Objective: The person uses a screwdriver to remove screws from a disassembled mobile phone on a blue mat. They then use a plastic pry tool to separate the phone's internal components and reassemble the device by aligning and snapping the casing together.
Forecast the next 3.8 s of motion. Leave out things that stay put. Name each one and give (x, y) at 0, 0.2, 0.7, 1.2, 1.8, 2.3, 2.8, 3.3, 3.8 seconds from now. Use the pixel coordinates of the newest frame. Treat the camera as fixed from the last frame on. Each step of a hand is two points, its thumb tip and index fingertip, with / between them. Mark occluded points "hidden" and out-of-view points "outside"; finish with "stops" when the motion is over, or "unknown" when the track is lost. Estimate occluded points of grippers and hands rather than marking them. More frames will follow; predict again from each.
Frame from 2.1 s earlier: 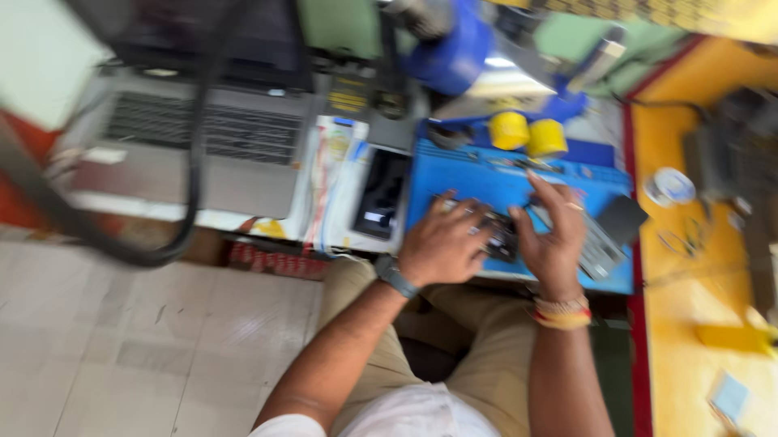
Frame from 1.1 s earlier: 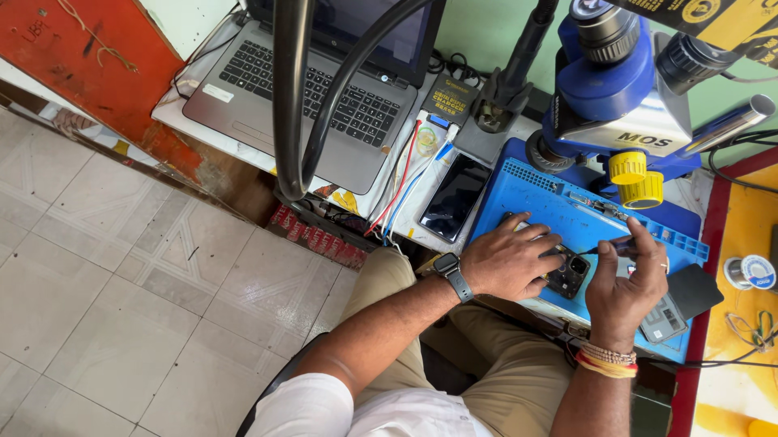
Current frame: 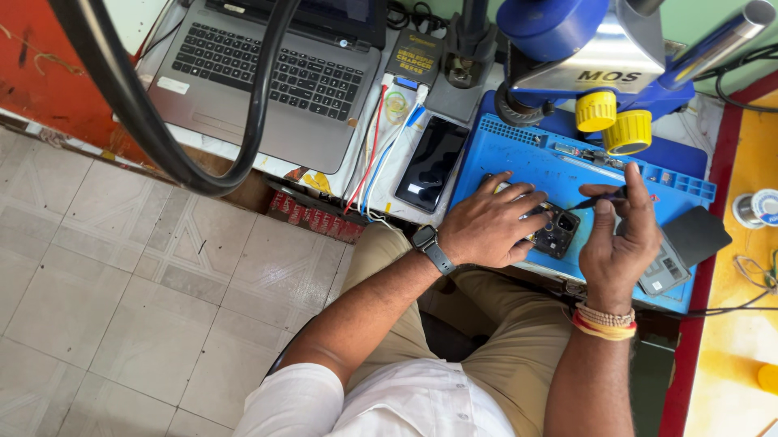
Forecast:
opened smartphone with exposed battery: (531, 218) (528, 219) (525, 219) (530, 218) (530, 217) (527, 203) (544, 192) (536, 191) (519, 187)
small dark precision screwdriver: (603, 198) (603, 200) (607, 203) (611, 202) (711, 243) (711, 239) (710, 263) (585, 247) (589, 242)
black motherboard cover plate: (556, 231) (556, 232) (557, 233) (561, 233) (562, 231) (559, 212) (574, 197) hidden hidden
left hand: (527, 245)/(545, 216) (529, 245)/(548, 218) (531, 244)/(547, 216) (533, 246)/(547, 217) (529, 243)/(556, 202) (525, 238)/(540, 183) (544, 198)/(541, 192) (539, 200)/(552, 188) (517, 198)/(529, 186)
right hand: (600, 201)/(625, 169) (588, 197)/(615, 165) (588, 207)/(624, 175) (601, 206)/(641, 173) (696, 235)/(719, 227) (703, 232)/(712, 232) (693, 250)/(710, 259) (586, 248)/(593, 239) (582, 244)/(594, 236)

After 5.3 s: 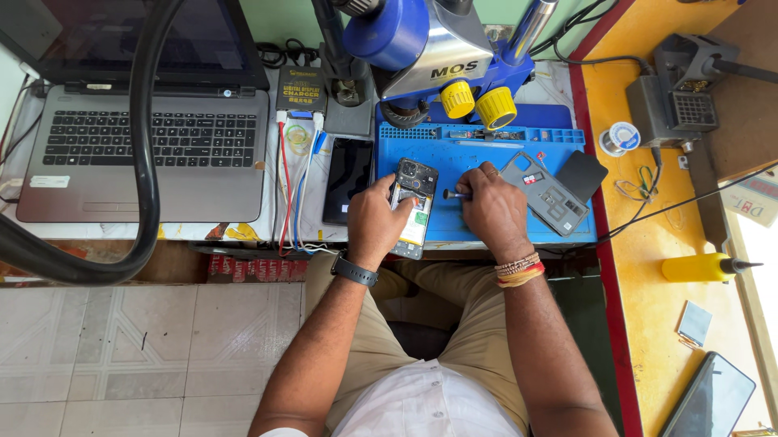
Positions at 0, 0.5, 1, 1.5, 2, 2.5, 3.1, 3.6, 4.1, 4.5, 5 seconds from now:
opened smartphone with exposed battery: (411, 209) (413, 210) (414, 209) (417, 208) (415, 209) (415, 209) (421, 212) (435, 209) stops
small dark precision screwdriver: (459, 194) (545, 194) (487, 160) (475, 167) (537, 184) (455, 184) (531, 188) (513, 179) (500, 193) (496, 194) (492, 190)
black motherboard cover plate: (417, 178) (422, 180) (424, 180) (425, 178) (422, 180) (426, 181) (435, 187) (463, 205) stops
left hand: (414, 199)/(395, 174) (417, 201)/(399, 174) (416, 200)/(400, 174) (419, 201)/(403, 176) (418, 201)/(401, 176) (419, 200)/(405, 173) (424, 205)/(412, 174) (447, 209)/(447, 182) (463, 239)/(462, 211) stops
right hand: (463, 188)/(464, 186) (545, 198)/(547, 186) (480, 162)/(486, 158) (474, 168)/(477, 165) (534, 190)/(543, 183) (451, 183)/(452, 173) (527, 189)/(533, 184) (509, 187)/(517, 177) (489, 199)/(523, 166) (485, 199)/(511, 168) (483, 196)/(499, 165)

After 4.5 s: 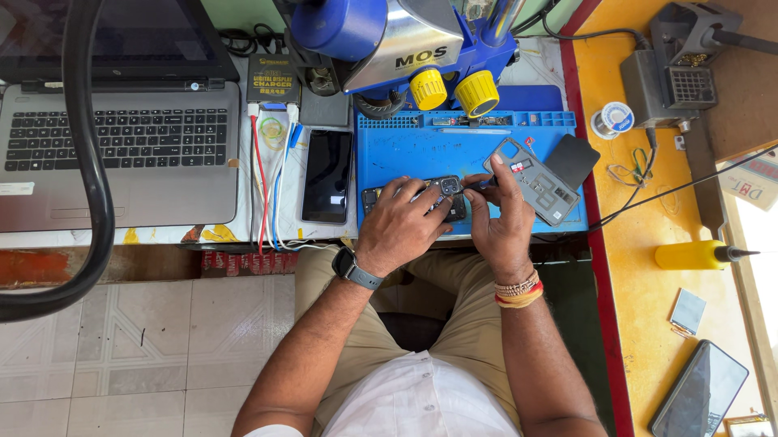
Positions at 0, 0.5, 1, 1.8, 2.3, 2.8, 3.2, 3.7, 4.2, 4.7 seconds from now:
small dark precision screwdriver: (480, 185) (475, 181) (472, 179) (478, 179) (479, 181) (480, 186) (480, 197) (480, 198) (476, 203) (476, 205)
left hand: (448, 234)/(446, 203) (449, 232)/(447, 202) (448, 231)/(446, 201) (448, 233)/(447, 202) (449, 233)/(448, 201) (448, 224)/(440, 203) (443, 191)/(440, 190) (436, 188)/(439, 188) (438, 189)/(437, 191) (439, 192)/(434, 193)
right hand: (470, 190)/(495, 157) (467, 188)/(481, 155) (463, 188)/(478, 154) (472, 185)/(488, 151) (473, 190)/(475, 166) (471, 189)/(471, 179) (473, 199)/(473, 185) (468, 199)/(471, 184) (455, 219)/(466, 191) (456, 219)/(470, 195)

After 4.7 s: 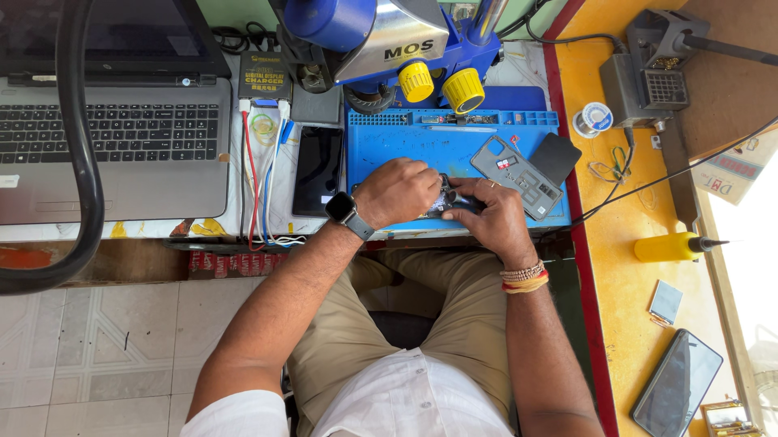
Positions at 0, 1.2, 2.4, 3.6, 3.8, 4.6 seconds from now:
opened smartphone with exposed battery: (411, 202) (409, 199) (411, 200) (426, 217) (424, 200) (411, 187)
small dark precision screwdriver: (463, 202) (462, 176) (577, 178) (489, 221) (486, 235) (464, 289)
black motherboard cover plate: (439, 198) (439, 188) (538, 195) (528, 191) stops
left hand: (427, 189)/(423, 190) (430, 182)/(427, 169) (418, 220)/(405, 181) (415, 240)/(391, 166) (388, 217)/(343, 179) (411, 180)/(422, 166)
right hand: (444, 215)/(458, 192) (458, 175)/(453, 163) (549, 178)/(550, 174) (465, 219)/(463, 213) (459, 227)/(462, 222) (443, 281)/(447, 298)

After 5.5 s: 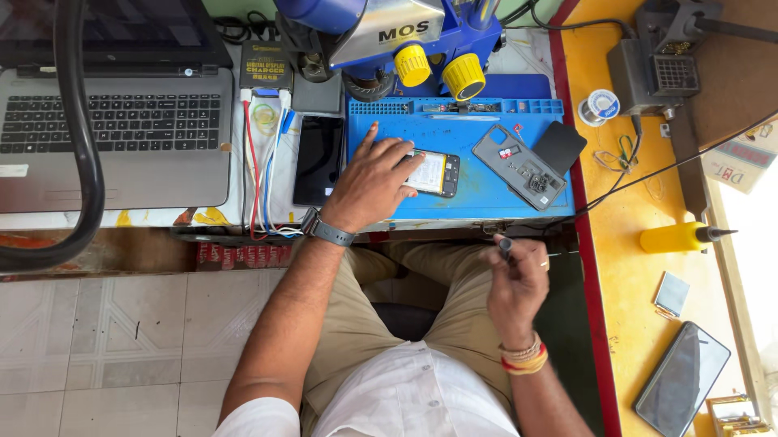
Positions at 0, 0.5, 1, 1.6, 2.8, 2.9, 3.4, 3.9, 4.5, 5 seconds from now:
small dark precision screwdriver: (504, 246) (476, 181) (471, 179) (452, 178) (458, 175) (454, 176) (457, 179) (460, 173) (467, 169) (459, 174)
left hand: (415, 197)/(423, 154) (434, 211)/(434, 192) (435, 210)/(433, 191) (431, 206)/(426, 192) (436, 215)/(431, 195) (436, 214)/(431, 196) (434, 213)/(436, 193) (434, 210)/(436, 198) (439, 202)/(442, 173) (443, 196)/(436, 142)
right hand: (493, 251)/(499, 240) (469, 185)/(494, 153) (460, 185)/(479, 154) (448, 181)/(445, 153) (449, 181)/(450, 155) (459, 173)/(446, 150) (449, 183)/(456, 150) (457, 184)/(457, 152) (461, 179)/(468, 146) (453, 184)/(456, 156)

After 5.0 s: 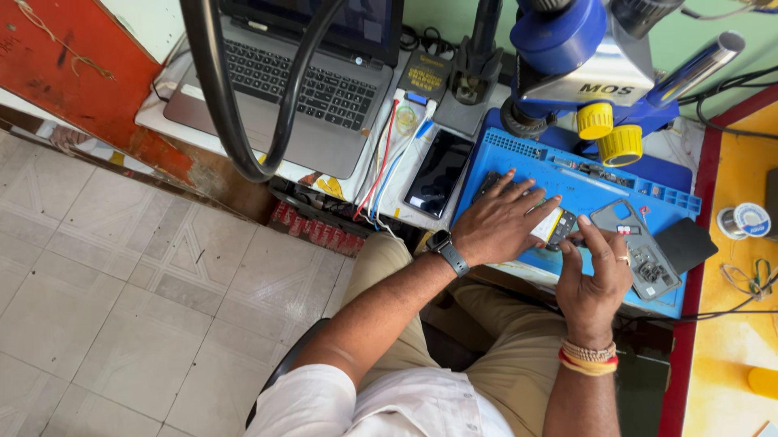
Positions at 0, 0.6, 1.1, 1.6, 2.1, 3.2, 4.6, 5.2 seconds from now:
small dark precision screwdriver: (577, 235) (573, 241) (571, 242) (573, 243) (573, 243) (604, 237) (592, 221) (579, 242)
left hand: (543, 249)/(557, 197) (533, 250)/(546, 212) (530, 248)/(541, 227) (533, 249)/(542, 227) (535, 248)/(543, 227) (536, 241)/(534, 234) (527, 244)/(527, 238) (553, 216)/(555, 211)
right hand: (565, 242)/(584, 218) (560, 241)/(586, 216) (571, 246)/(591, 214) (552, 243)/(586, 214) (566, 247)/(588, 216) (583, 239)/(643, 219) (577, 214)/(596, 193) (577, 238)/(587, 218)

